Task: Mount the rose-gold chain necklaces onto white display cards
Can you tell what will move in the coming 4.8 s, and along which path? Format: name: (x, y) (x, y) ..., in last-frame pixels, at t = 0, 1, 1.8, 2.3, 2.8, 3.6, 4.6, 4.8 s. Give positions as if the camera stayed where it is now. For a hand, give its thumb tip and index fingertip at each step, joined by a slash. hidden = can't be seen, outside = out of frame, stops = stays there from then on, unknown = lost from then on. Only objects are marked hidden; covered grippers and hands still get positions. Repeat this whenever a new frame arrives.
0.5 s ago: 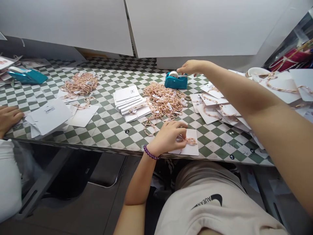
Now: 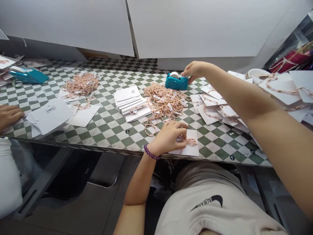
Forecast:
right hand: (181, 77)/(183, 77) (191, 78)/(189, 77) (187, 80)/(188, 80) unknown

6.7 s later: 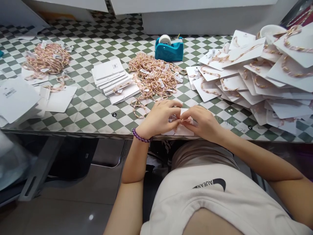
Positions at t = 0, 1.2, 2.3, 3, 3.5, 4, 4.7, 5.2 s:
left hand: (181, 120)/(181, 121) (180, 119)/(182, 120) (182, 122)/(179, 123) (181, 122)/(180, 122) (181, 122)/(178, 122) (183, 122)/(183, 120) (172, 111)/(176, 105) (172, 113)/(178, 109)
right hand: (182, 121)/(183, 121) (184, 122)/(183, 120) (184, 118)/(182, 112) (182, 117)/(183, 112) (179, 115)/(185, 114) (188, 123)/(188, 123) (181, 123)/(182, 119) (181, 121)/(184, 120)

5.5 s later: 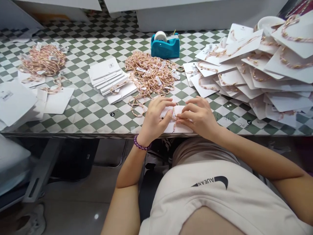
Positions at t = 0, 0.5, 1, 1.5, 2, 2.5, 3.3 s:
white display card: (176, 119) (177, 120) (176, 119) (175, 118) (177, 118) (174, 121) (204, 145)
rose-gold chain necklace: (176, 119) (177, 119) (178, 118) (177, 117) (177, 117) (176, 119) (196, 134)
left hand: (172, 110)/(176, 107) (171, 109)/(176, 107) (172, 110)/(176, 108) (172, 110)/(176, 109) (167, 108)/(173, 102) (161, 105)/(166, 101) (186, 132)/(189, 126)
right hand: (176, 121)/(179, 118) (181, 119)/(178, 114) (182, 133)/(180, 123) (181, 132)/(178, 121) (184, 127)/(179, 120) (180, 134)/(181, 123) (208, 138)/(201, 132)

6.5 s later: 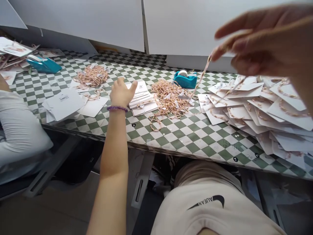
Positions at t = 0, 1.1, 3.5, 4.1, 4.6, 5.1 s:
white display card: (136, 87) (177, 112) (190, 119) stops
rose-gold chain necklace: (208, 65) (208, 126) hidden (218, 132) (186, 127) (187, 129)
left hand: (140, 86)/(130, 83) (160, 98)/(162, 107) (181, 105)/(178, 104) (178, 104)/(179, 104) (178, 103)/(182, 105) (182, 106)/(183, 105)
right hand: (221, 61)/(205, 60) (213, 116)/(209, 121) unknown

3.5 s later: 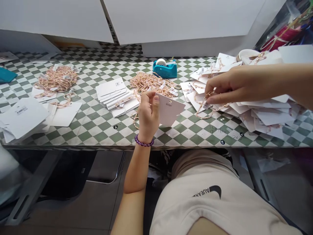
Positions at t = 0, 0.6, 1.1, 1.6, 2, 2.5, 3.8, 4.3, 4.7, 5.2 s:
rose-gold chain necklace: hidden (193, 119) (167, 119) (170, 121) (172, 122) (173, 121) (173, 121) (174, 127) (173, 126) (169, 122)
left hand: (157, 96)/(157, 95) (155, 95)/(157, 96) (153, 94)/(160, 96) (159, 98)/(162, 96) (157, 99)/(158, 89) (159, 101)/(152, 83) (158, 99)/(160, 87) (157, 101)/(161, 110) (158, 101)/(161, 110) (170, 114)/(166, 113)

